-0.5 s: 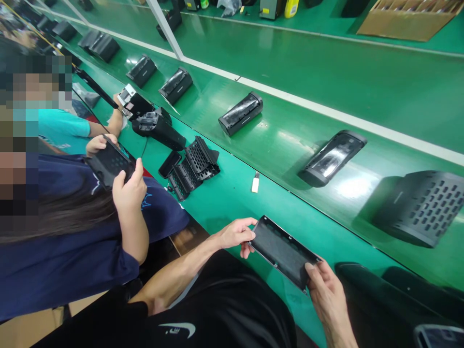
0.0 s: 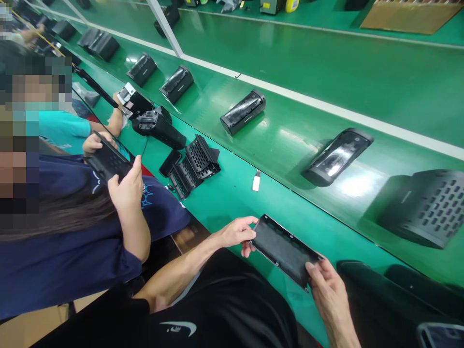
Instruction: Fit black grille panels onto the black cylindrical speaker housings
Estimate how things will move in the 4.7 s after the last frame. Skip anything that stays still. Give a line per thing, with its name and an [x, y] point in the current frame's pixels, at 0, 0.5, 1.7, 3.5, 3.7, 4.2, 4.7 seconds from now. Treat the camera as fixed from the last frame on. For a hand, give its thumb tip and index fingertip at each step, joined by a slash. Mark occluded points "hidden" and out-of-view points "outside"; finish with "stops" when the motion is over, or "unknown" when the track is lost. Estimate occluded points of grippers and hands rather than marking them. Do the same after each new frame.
black curved grille panel: [285, 251] [285, 252] [282, 251] hidden [271, 241] [272, 242] [271, 238]
right hand: [307, 261]/[311, 264] [305, 261]/[309, 259] [304, 260]/[304, 260] [289, 229]/[302, 219] [271, 245]/[294, 233] [270, 248]/[285, 237] [267, 253]/[287, 238]

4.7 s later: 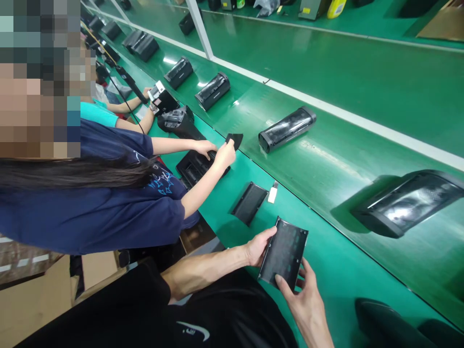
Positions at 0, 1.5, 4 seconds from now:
black curved grille panel: [283, 254] [277, 241] hidden
black cylindrical speaker housing: [411, 203] [392, 190] [292, 297]
left hand: [272, 226]/[295, 248] [264, 211]/[286, 231] unknown
right hand: [278, 270]/[300, 257] [368, 200]/[415, 211] [304, 278]/[374, 293]

